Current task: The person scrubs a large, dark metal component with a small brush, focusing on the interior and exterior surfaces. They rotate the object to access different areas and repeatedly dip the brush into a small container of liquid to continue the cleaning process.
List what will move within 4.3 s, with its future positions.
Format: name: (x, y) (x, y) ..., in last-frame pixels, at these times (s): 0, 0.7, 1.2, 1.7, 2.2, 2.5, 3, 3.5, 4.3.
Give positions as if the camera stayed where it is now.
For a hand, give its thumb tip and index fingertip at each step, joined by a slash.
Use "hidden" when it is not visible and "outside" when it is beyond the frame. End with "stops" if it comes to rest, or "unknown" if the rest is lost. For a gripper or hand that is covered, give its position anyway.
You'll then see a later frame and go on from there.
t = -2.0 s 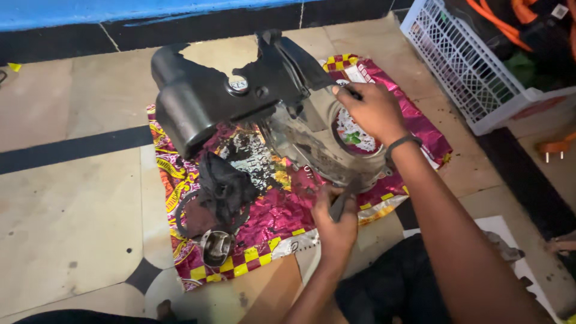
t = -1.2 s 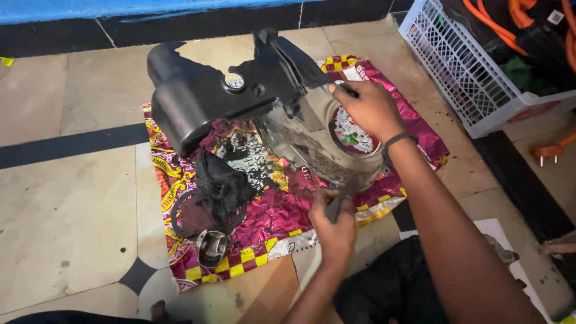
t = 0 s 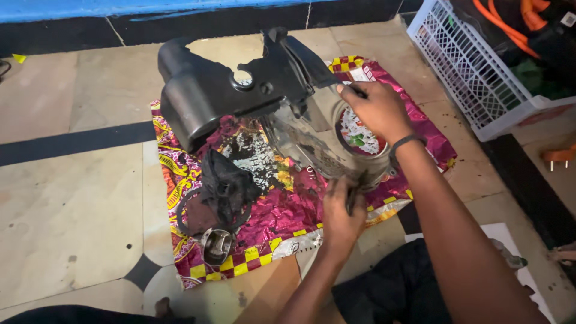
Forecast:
small dark-handled brush: (351, 198) (356, 199) (339, 184) (335, 183) (345, 185) (328, 180) (338, 192) (321, 191) (336, 200)
left hand: (356, 196)/(354, 183) (362, 194)/(359, 180) (343, 185)/(338, 167) (343, 182)/(338, 166) (347, 194)/(333, 165) (336, 178)/(336, 164) (345, 193)/(338, 179) (329, 191)/(325, 180) (342, 201)/(337, 198)

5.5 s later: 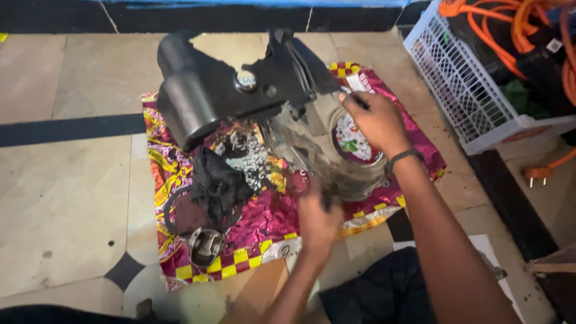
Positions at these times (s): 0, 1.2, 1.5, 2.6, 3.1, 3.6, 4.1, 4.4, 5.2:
large black and grey engine cover: (281, 103) (284, 110) (285, 111) (292, 115) (298, 127) (297, 130) (301, 130) (300, 130) (302, 121)
small dark-handled brush: (327, 198) (334, 202) (347, 202) (329, 203) (328, 196) (350, 192) (333, 194) (344, 191) (333, 188)
left hand: (335, 197)/(329, 184) (345, 193)/(340, 189) (359, 201)/(355, 197) (337, 197)/(334, 198) (338, 193)/(335, 189) (358, 190)/(353, 184) (343, 187)/(340, 183) (352, 190)/(344, 175) (342, 186)/(337, 179)
right hand: (340, 98)/(348, 102) (345, 101)/(351, 103) (346, 100)/(350, 101) (359, 104)/(363, 104) (364, 110)/(364, 107) (364, 111)/(363, 112) (369, 111)/(369, 108) stops

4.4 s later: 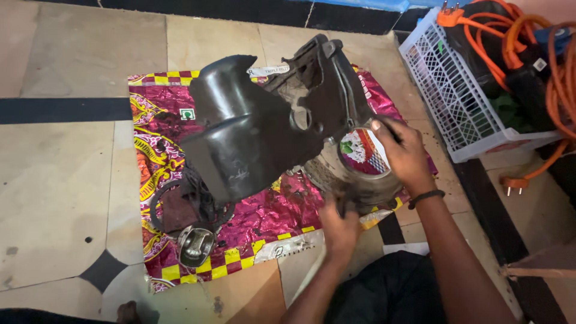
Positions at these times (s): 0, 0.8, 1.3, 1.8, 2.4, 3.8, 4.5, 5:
large black and grey engine cover: (302, 137) (305, 128) (299, 122) (303, 112) (303, 106) (296, 102) (307, 96) (303, 98)
small dark-handled brush: (342, 203) (331, 199) (331, 193) (342, 197) (335, 198) (340, 195) (310, 168) (335, 197)
left hand: (351, 203)/(343, 186) (341, 197)/(335, 190) (341, 193)/(335, 186) (348, 199)/(332, 180) (334, 198)/(322, 176) (347, 197)/(342, 188) (312, 168)/(308, 154) (333, 196)/(332, 168)
right hand: (375, 125)/(375, 123) (377, 123)/(374, 122) (376, 121)/(374, 121) (374, 118)/(372, 123) (375, 116)/(373, 120) (370, 111)/(374, 123) stops

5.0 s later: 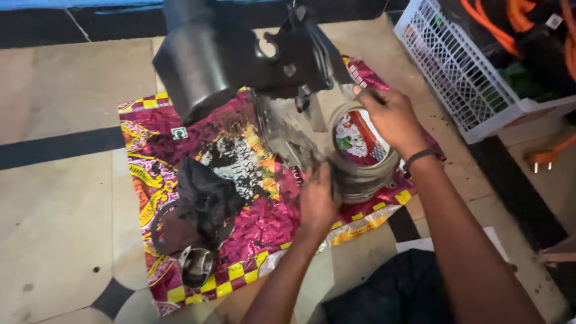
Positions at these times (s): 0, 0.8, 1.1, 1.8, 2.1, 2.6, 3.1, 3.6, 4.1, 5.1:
large black and grey engine cover: (284, 89) (279, 78) (292, 70) (293, 115) (261, 116) (263, 115) (281, 127) (265, 146) (260, 140) (271, 108)
small dark-handled brush: (333, 186) (306, 160) (331, 178) (298, 187) (291, 190) (317, 200) (332, 216) (312, 211) (317, 212) (303, 200)
left hand: (332, 186)/(326, 157) (309, 162)/(301, 145) (334, 179)/(329, 160) (310, 182)/(304, 182) (301, 185)/(297, 179) (326, 195)/(320, 192) (342, 211)/(338, 198) (319, 203)/(316, 200) (330, 205)/(325, 205) (313, 192)/(307, 184)
right hand: (358, 91)/(365, 102) (354, 81)/(363, 99) (363, 80)/(364, 89) (357, 126)/(362, 109) (337, 115)/(348, 95) (331, 106)/(348, 91) (353, 119)/(361, 107) (340, 127)/(350, 106) (335, 125)/(345, 111) (339, 112)/(348, 109)

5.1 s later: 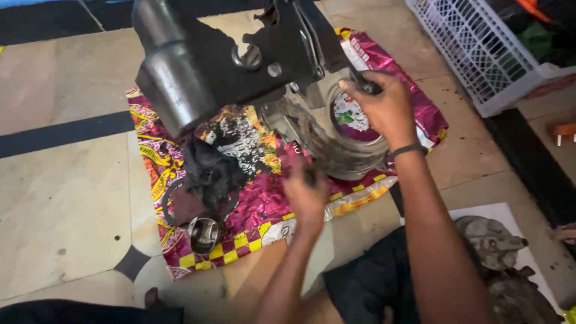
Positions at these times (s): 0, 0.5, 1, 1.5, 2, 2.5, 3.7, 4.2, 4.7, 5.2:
large black and grey engine cover: (275, 86) (274, 79) (268, 85) (281, 88) (267, 95) (263, 95) (269, 94) (273, 86) (267, 82) (263, 82)
small dark-handled brush: (310, 176) (316, 173) (322, 164) (315, 174) (307, 173) (316, 177) (339, 180) (327, 177) (304, 182) (315, 187)
left hand: (319, 168)/(313, 160) (327, 166)/(321, 167) (332, 161)/(329, 158) (327, 168)/(322, 165) (317, 165)/(312, 162) (326, 169)/(318, 163) (350, 169)/(342, 170) (338, 169)/(331, 169) (311, 177)/(305, 176) (324, 178)/(317, 182)
right hand: (342, 86)/(352, 83) (342, 81)/(355, 79) (338, 83)/(361, 74) (347, 85)/(365, 75) (337, 88)/(357, 75) (333, 89)/(356, 75) (340, 86)/(348, 83) (342, 83)/(350, 81) (336, 81)/(346, 79) (331, 80)/(348, 75)

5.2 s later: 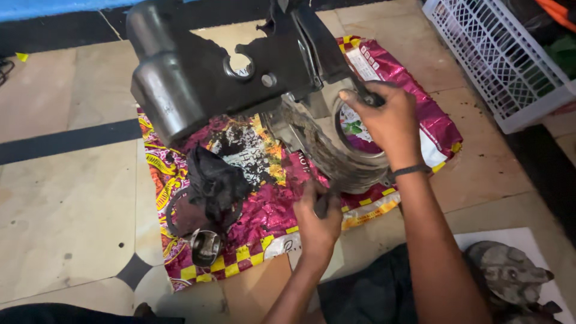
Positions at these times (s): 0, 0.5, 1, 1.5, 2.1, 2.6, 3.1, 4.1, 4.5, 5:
large black and grey engine cover: (272, 95) (272, 95) (267, 95) (273, 91) (269, 97) (274, 89) (275, 83) (271, 93) (270, 97) (283, 103)
small dark-handled brush: (323, 202) (309, 193) (314, 191) (322, 201) (312, 195) (311, 200) (320, 209) (337, 221) (321, 209) (316, 191)
left hand: (332, 194)/(325, 197) (328, 182)/(320, 187) (324, 185)/(310, 164) (335, 194)/(328, 197) (326, 187)/(320, 189) (322, 191)/(314, 192) (331, 198)/(326, 198) (340, 214)/(339, 208) (325, 201)/(323, 197) (326, 180)/(318, 176)
right hand: (340, 94)/(360, 89) (341, 96)/(358, 94) (337, 95)/(356, 93) (344, 93)/(357, 91) (338, 97)/(357, 92) (342, 92)/(356, 89) (345, 89)/(359, 90) (341, 94)/(356, 91) (341, 96)/(356, 93) (359, 92)/(366, 85)

